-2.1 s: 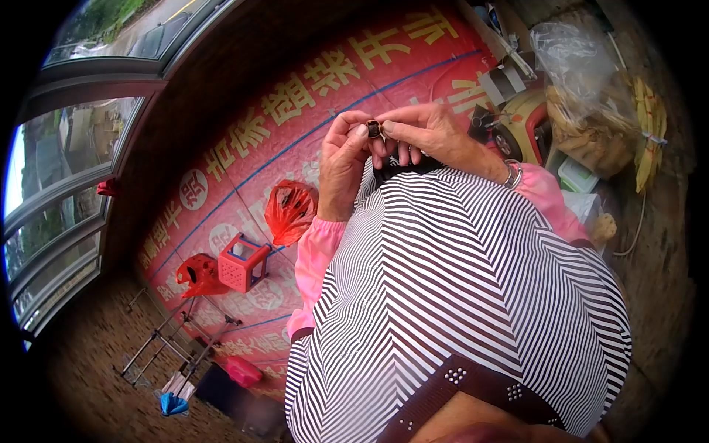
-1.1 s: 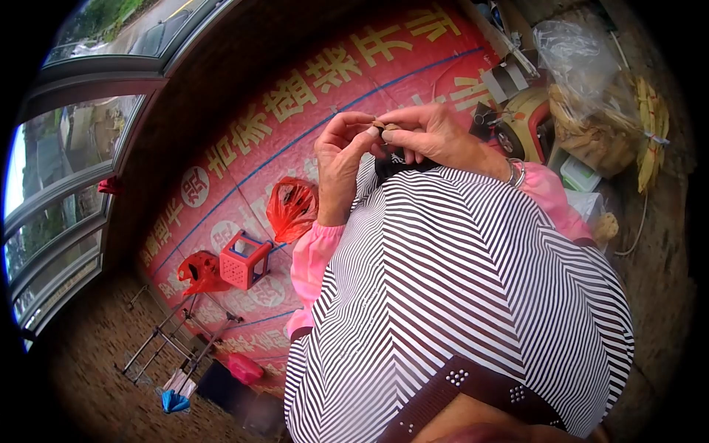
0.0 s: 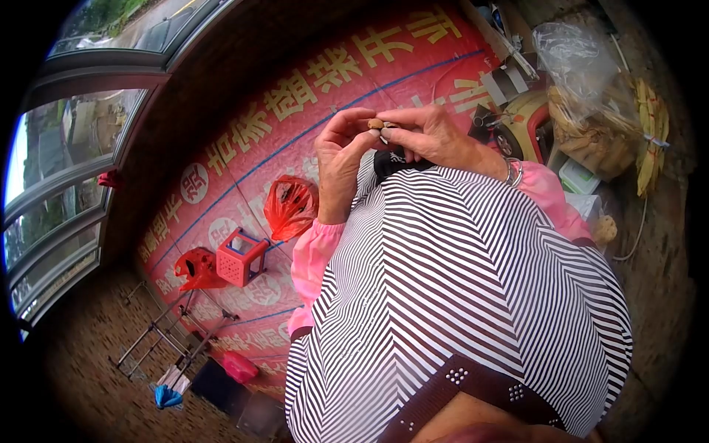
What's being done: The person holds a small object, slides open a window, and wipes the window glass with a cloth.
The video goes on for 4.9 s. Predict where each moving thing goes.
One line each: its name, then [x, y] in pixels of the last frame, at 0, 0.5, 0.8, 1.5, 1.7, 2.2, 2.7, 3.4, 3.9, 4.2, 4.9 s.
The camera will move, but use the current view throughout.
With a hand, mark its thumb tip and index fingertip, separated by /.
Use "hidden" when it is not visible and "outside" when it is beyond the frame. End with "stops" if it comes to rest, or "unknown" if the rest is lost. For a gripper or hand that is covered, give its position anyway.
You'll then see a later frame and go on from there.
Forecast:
brown longan shell: [377, 125] [379, 127] [378, 129] [375, 127] [375, 127] [375, 132] [385, 123] [390, 119] [389, 118] [378, 116] [406, 93]
dark longan flesh: hidden hidden hidden hidden hidden [373, 141] [376, 138] [369, 133] [366, 128] outside hidden
left hand: [376, 131]/[374, 113] [376, 134]/[375, 113] [376, 138]/[375, 116] [373, 136]/[372, 115] [372, 133]/[371, 112] [372, 137]/[377, 113] [371, 143]/[375, 114] [357, 132]/[371, 123] [352, 132]/[365, 120] outside unknown
right hand: [387, 133]/[374, 123] [390, 139]/[378, 124] [389, 139]/[377, 126] [385, 131]/[373, 125] [384, 133]/[373, 123] [381, 141]/[367, 127] [397, 124]/[380, 118] [402, 121]/[384, 118] [403, 120]/[384, 116] [389, 114]/[371, 110] [418, 93]/[398, 91]

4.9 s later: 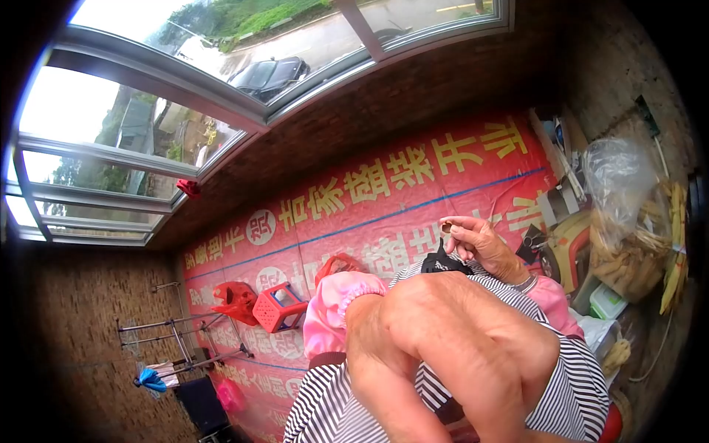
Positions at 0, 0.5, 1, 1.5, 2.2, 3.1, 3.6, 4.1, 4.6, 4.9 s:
brown longan shell: [446, 227] [436, 176] [426, 135] [419, 82] [492, 26] outside [489, 11] [496, 17] [487, 9] [489, 1]
sliding window panel with brown metal frame: [427, 18] [427, 18] [427, 18] [427, 18] outside outside outside outside outside outside
left hand: outside [469, 191]/[510, 232] [324, 34]/[344, 54] outside outside outside outside outside outside outside
right hand: [454, 229]/[442, 223] [465, 205]/[452, 204] [431, 134]/[422, 137] [423, 80]/[418, 83] [497, 25]/[490, 28] outside/[477, 1] [494, 10]/[489, 14] [501, 16]/[495, 20] [491, 6]/[487, 11] outside/[489, 4]

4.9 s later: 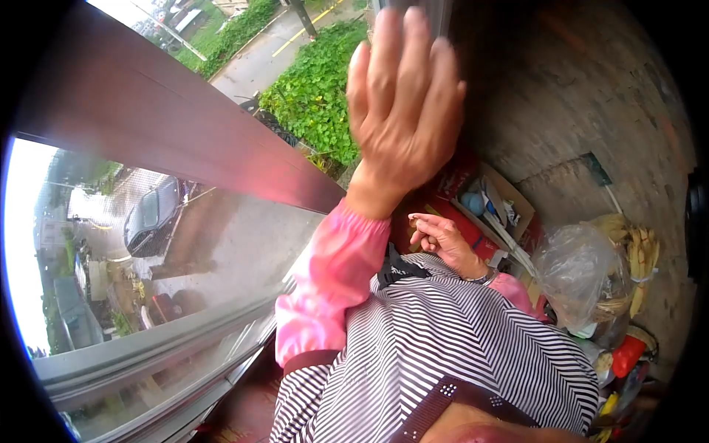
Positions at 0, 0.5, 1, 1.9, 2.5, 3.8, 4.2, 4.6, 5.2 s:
brown longan shell: [413, 221] [438, 148] [432, 125] [432, 124] [422, 131] [413, 134] [411, 131] [411, 117] [406, 138]
sliding glass window sash with aluminium frame: [271, 66] [271, 66] [236, 80] [291, 16] [241, 62] [126, 177] [101, 192] hidden hidden
left hand: [465, 88]/[449, 47] outside outside outside outside [261, 39]/[248, 46] [232, 43]/[221, 56] [343, 32]/[325, 31] [363, 131]/[388, 136]
right hand: [421, 222]/[411, 219] [444, 145]/[434, 147] [437, 122]/[428, 126] [438, 121]/[427, 123] [428, 127]/[417, 130] [418, 129]/[407, 133] [418, 127]/[405, 132] [421, 111]/[407, 121] [398, 138]/[393, 132]

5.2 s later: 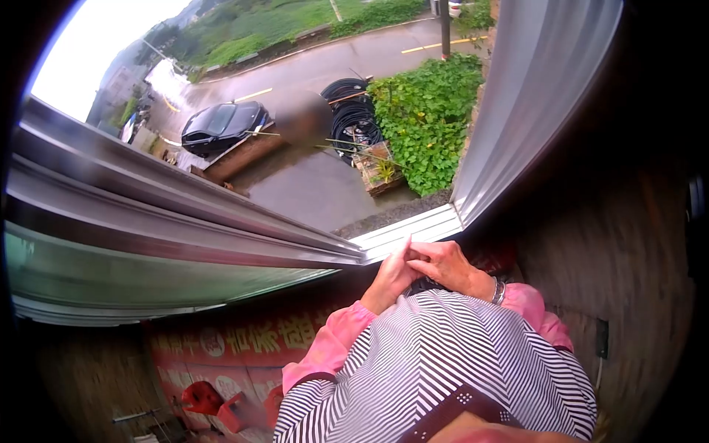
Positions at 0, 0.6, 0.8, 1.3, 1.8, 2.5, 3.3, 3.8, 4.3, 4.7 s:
brown longan shell: [434, 255] [425, 265] [427, 267] [417, 263] [390, 249] [388, 228] hidden hidden hidden hidden
left hand: [404, 236]/[421, 247] [418, 239]/[429, 246] [425, 242]/[434, 251] [413, 243]/[421, 247] [386, 237]/[392, 237] [382, 214]/[388, 216] [422, 145]/[426, 149] [445, 225]/[447, 228] [456, 260]/[455, 249] [456, 270]/[460, 250]
right hand: [415, 264]/[417, 255] [431, 248]/[425, 243] [440, 247]/[434, 244] [476, 230]/[469, 219] [469, 248]/[466, 239] [478, 251]/[477, 245] [473, 244]/[471, 237] [462, 240]/[458, 234] [448, 242]/[441, 229] [461, 231]/[437, 233]

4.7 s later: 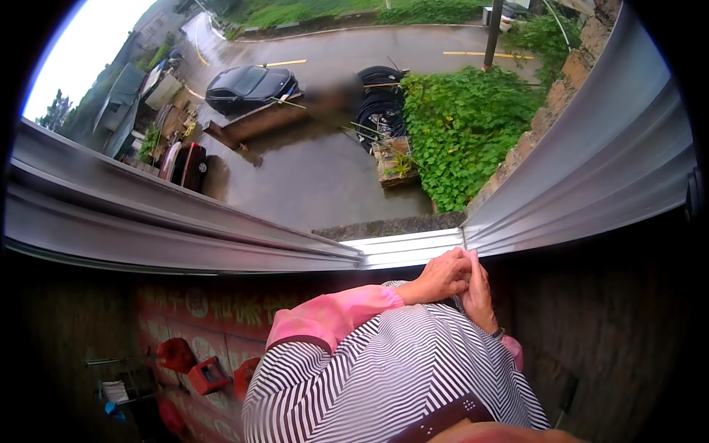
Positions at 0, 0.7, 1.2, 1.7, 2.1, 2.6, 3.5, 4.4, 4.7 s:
left hand: [466, 286]/[473, 271] [458, 266]/[459, 255] [452, 269]/[454, 257] [446, 271]/[445, 266] [445, 273]/[445, 272] [448, 275]/[451, 274] [451, 267]/[455, 269] [449, 273]/[451, 274] [453, 280]/[454, 270]
right hand: [478, 256]/[456, 251] [466, 260]/[451, 262] [459, 263]/[449, 261] [458, 268]/[449, 264] [452, 272]/[450, 262] [454, 271]/[451, 263] [458, 268]/[453, 261] [453, 275]/[450, 266] [460, 272]/[453, 266]

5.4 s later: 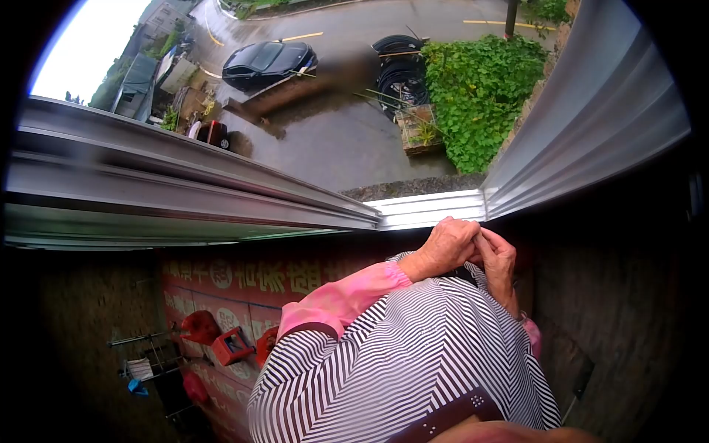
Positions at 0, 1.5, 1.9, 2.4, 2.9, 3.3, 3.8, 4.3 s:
left hand: [472, 244]/[472, 235] [486, 232]/[490, 229] [483, 221]/[486, 221] [479, 226]/[479, 223] [478, 236]/[481, 230] [484, 240]/[484, 234] [483, 227]/[484, 236] [482, 227]/[486, 231]
right hand: [478, 234]/[472, 228] [497, 231]/[484, 229] [495, 227]/[480, 224] [481, 234]/[480, 221] [478, 244]/[476, 233] [482, 238]/[482, 230] stops

